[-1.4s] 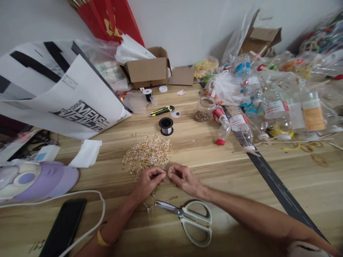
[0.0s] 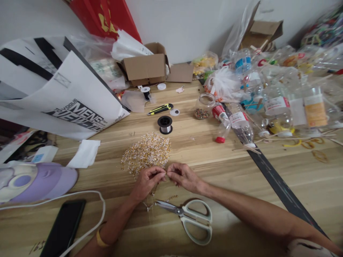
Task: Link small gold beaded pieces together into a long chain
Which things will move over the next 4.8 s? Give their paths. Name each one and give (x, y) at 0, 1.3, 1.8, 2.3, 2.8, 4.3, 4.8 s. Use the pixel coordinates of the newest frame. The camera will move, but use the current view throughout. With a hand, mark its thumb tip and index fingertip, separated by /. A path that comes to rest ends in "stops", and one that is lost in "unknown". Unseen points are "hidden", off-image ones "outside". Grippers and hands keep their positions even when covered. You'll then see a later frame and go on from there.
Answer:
right hand: (165, 174)/(169, 177) (166, 174)/(170, 177) (166, 174)/(170, 177) (166, 175)/(169, 179) (168, 174)/(169, 178) (168, 180)/(167, 176) (167, 182)/(165, 175)

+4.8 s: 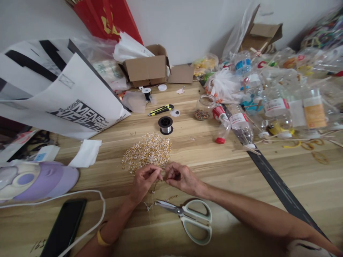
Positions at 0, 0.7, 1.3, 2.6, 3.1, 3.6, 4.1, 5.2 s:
small gold beaded chain: (162, 173) (162, 174) (163, 174) (160, 177) (162, 179) (163, 181) (160, 180) (159, 181)
left hand: (161, 170)/(162, 175) (162, 172)/(163, 176) (162, 176)/(163, 174) (159, 177)/(163, 178) (162, 179)/(163, 181) (163, 182)/(165, 180) (158, 172)/(159, 173) (159, 175)/(161, 178)
right hand: (167, 182)/(166, 174) (166, 181)/(166, 170) (168, 172)/(170, 174) (171, 165)/(172, 167) (171, 167)/(172, 168) stops

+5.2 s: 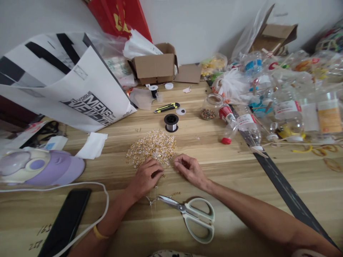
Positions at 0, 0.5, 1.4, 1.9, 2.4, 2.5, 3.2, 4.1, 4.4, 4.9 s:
left hand: (164, 170)/(164, 173) (166, 177)/(167, 180) (166, 177)/(167, 178) (170, 177)/(169, 180) (170, 177)/(170, 178) (170, 177)/(170, 178) (167, 178)/(167, 178) stops
right hand: (174, 164)/(176, 166) (175, 164)/(176, 167) (174, 164)/(175, 167) (174, 164)/(175, 167) (173, 173)/(173, 176) (173, 174)/(172, 176) (172, 177)/(172, 179) (173, 176)/(173, 178) (171, 179)/(171, 182) (171, 179)/(172, 181)

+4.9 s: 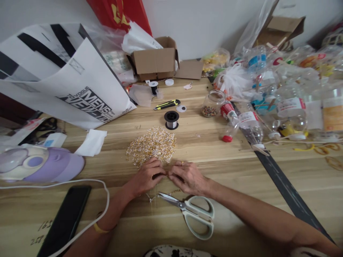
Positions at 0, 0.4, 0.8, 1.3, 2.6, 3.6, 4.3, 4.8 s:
right hand: (171, 176)/(171, 179) (172, 176)/(172, 178) (171, 176)/(172, 179) (171, 177)/(170, 179) (173, 167)/(173, 171) stops

